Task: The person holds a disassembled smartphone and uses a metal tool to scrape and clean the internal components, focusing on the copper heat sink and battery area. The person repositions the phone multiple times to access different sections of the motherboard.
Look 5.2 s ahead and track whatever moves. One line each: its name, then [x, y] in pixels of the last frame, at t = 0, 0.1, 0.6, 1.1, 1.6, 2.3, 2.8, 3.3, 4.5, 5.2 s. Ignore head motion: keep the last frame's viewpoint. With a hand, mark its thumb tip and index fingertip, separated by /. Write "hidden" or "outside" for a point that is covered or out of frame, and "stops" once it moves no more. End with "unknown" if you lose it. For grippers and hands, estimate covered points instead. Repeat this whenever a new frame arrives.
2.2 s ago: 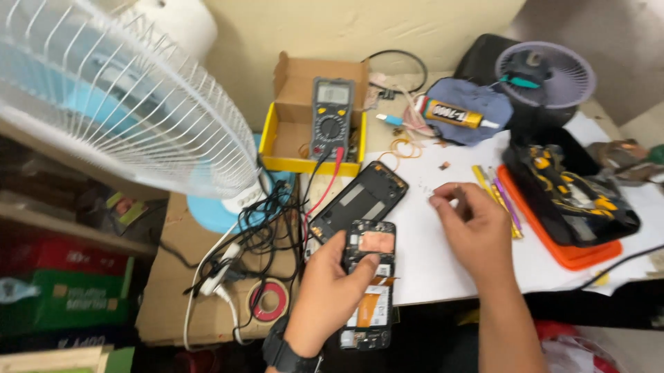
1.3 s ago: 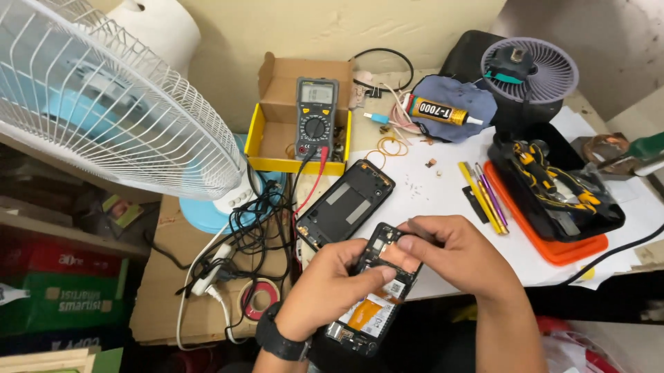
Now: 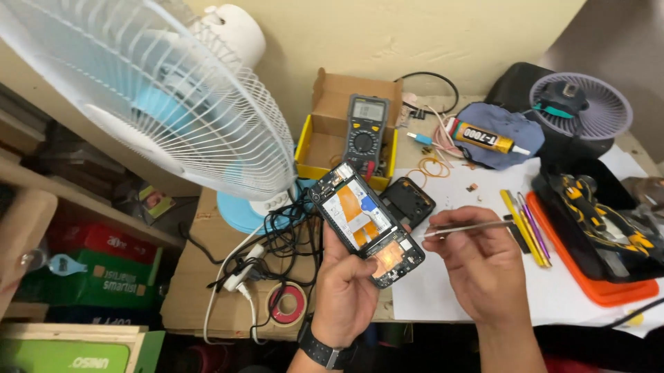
disassembled smartphone with copper heat sink: [366, 225] [360, 225] [348, 222] [354, 225] [355, 226] [352, 227] [362, 228] [364, 230] [364, 231] [358, 224]
thin metal tool: [467, 228] [455, 232] [442, 240] [441, 241] [438, 245] [436, 246] [443, 253] [442, 257] [443, 252] [448, 240]
left hand: [374, 266]/[349, 198] [370, 264]/[344, 197] [366, 260]/[332, 197] [367, 259]/[342, 202] [362, 259]/[343, 202] [355, 254]/[338, 201] [360, 249]/[353, 202] [360, 244]/[357, 207] [359, 241]/[358, 208] [346, 220]/[358, 200]
right hand: [457, 234]/[452, 220] [441, 241]/[441, 225] [424, 244]/[428, 238] [421, 246]/[423, 238] [418, 248]/[417, 241] [418, 250]/[418, 244] [424, 253]/[421, 248] [419, 253]/[415, 249] [419, 250]/[418, 244] [428, 242]/[431, 238]

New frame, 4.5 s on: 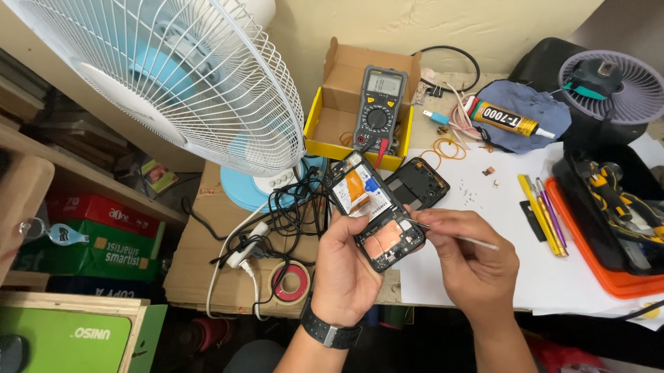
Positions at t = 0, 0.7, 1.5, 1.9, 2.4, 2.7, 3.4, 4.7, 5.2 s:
disassembled smartphone with copper heat sink: [373, 211] [368, 204] [369, 206] [370, 206] [377, 204] [376, 204] [386, 209] [435, 244] [437, 251]
thin metal tool: [459, 236] [463, 224] [469, 218] [473, 223] [483, 220] [482, 219] [478, 223] [522, 211] [530, 216]
left hand: [368, 222]/[368, 188] [355, 199]/[369, 179] [350, 200]/[377, 186] [351, 199]/[376, 185] [358, 196]/[379, 180] [358, 195]/[379, 181] [367, 196]/[400, 190] [332, 218]/[445, 231] [435, 243]/[449, 233]
right hand: [432, 233]/[432, 227] [442, 225]/[445, 221] [455, 225]/[453, 215] [457, 230]/[454, 221] [467, 225]/[463, 217] [466, 225]/[462, 217] [462, 227]/[460, 219] [501, 212]/[492, 202] [555, 199]/[513, 190]

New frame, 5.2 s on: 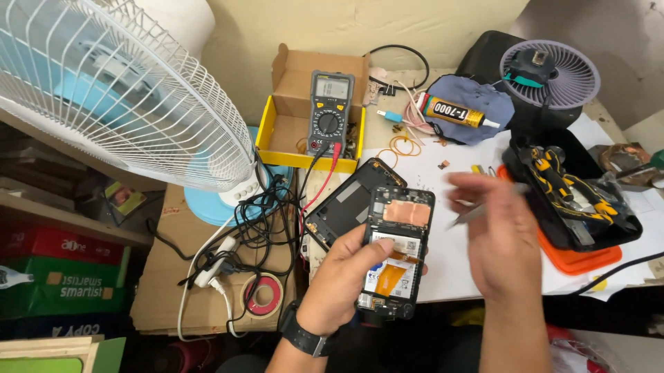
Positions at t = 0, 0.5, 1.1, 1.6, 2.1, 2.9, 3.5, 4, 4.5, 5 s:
disassembled smartphone with copper heat sink: [395, 252] [380, 242] [369, 238] [368, 238] [368, 237] [364, 239] [363, 242] [365, 241] [365, 239] [370, 236]
thin metal tool: [479, 208] [475, 209] [456, 215] [453, 219] [449, 220] [438, 221] [439, 223] [439, 222] [444, 224] [439, 225]
left hand: [393, 244]/[406, 232] [377, 235]/[389, 218] [365, 229]/[377, 213] [362, 230]/[374, 221] [366, 230]/[379, 216] [360, 228]/[371, 225] [357, 228]/[368, 218] [358, 229]/[369, 219] [359, 229]/[371, 219] [369, 229]/[382, 209]
right hand: [499, 190]/[462, 184] [450, 215]/[458, 204] [426, 216]/[436, 213] [425, 220]/[432, 212] [421, 221]/[426, 215] [414, 222]/[416, 215] [412, 225]/[416, 217] [411, 227]/[416, 217] [416, 224]/[423, 212] [413, 213]/[420, 205]

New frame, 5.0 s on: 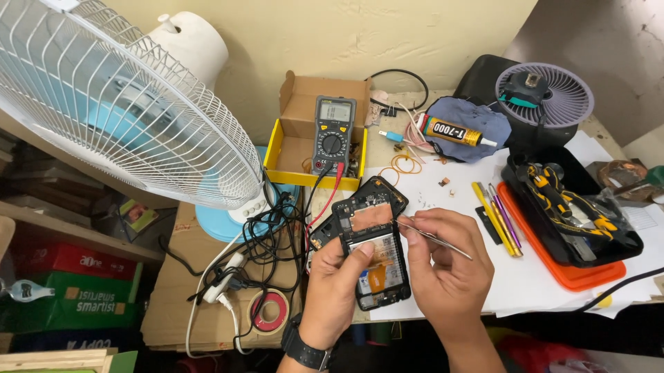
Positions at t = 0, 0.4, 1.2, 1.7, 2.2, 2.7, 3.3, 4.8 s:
disassembled smartphone with copper heat sink: [371, 252] [375, 250] [372, 251] [369, 253] [365, 251] [366, 251] [362, 250] [350, 254]
thin metal tool: [436, 240] [445, 232] [444, 230] [444, 225] [437, 231] [434, 234] [432, 231] [419, 244]
left hand: [370, 245]/[382, 226] [377, 247]/[388, 223] [373, 250]/[383, 234] [366, 249]/[376, 233] [361, 242]/[371, 227] [363, 242]/[371, 233] [362, 240]/[366, 229] [356, 242]/[358, 230]
right hand: [411, 230]/[417, 221] [420, 229]/[427, 221] [421, 226]/[425, 220] [421, 224]/[426, 217] [414, 230]/[420, 221] [410, 231]/[417, 222] [408, 229]/[413, 222] [398, 243]/[403, 236]

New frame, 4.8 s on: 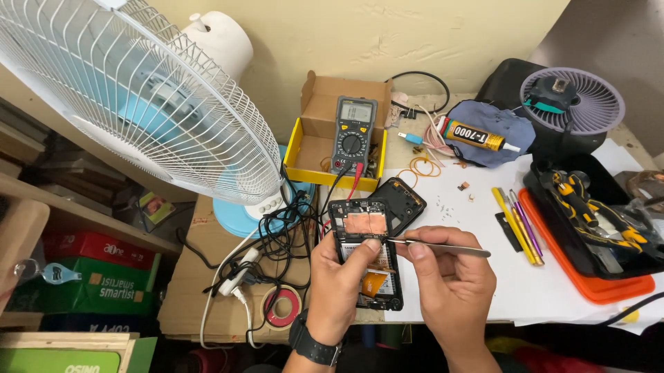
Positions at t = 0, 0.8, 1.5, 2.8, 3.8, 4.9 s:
disassembled smartphone with copper heat sink: [366, 254] [369, 255] [383, 265] [388, 275] [396, 281] [387, 275]
thin metal tool: [438, 247] [453, 236] [470, 230] [464, 223] [465, 217] [461, 217]
left hand: [373, 242]/[375, 230] [378, 245]/[376, 242] [393, 253]/[392, 254] [399, 257]/[399, 250] [401, 263]/[404, 255] [395, 255]/[401, 246]
right hand: [416, 246]/[421, 238] [433, 236]/[436, 229] [449, 229]/[458, 225] [448, 227]/[457, 219] [450, 218]/[459, 212] [450, 221]/[457, 213]

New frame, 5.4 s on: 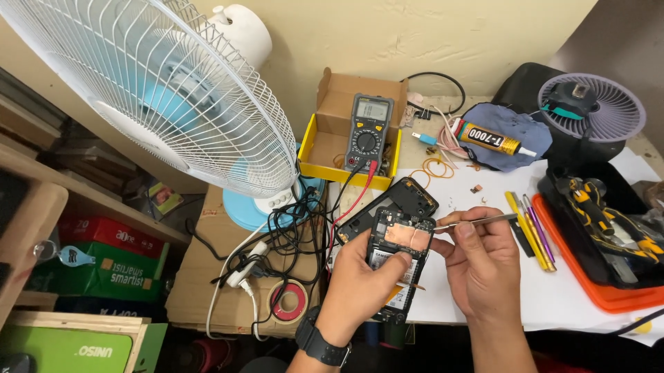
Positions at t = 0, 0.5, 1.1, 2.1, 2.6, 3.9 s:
disassembled smartphone with copper heat sink: [395, 269] [397, 269] [405, 288] [405, 294] [403, 293] [402, 274]
thin metal tool: [475, 222] [475, 222] [480, 227] [480, 238] [478, 238] [500, 219]
left hand: [404, 255]/[410, 242] [401, 259]/[402, 251] [414, 280]/[410, 279] [414, 282]/[408, 281] [415, 281]/[414, 274] [407, 264]/[410, 257]
right hand: [462, 227]/[467, 217] [462, 229]/[465, 219] [466, 234]/[469, 226] [458, 243]/[460, 239] [457, 242]/[460, 238] [485, 234]/[475, 229]

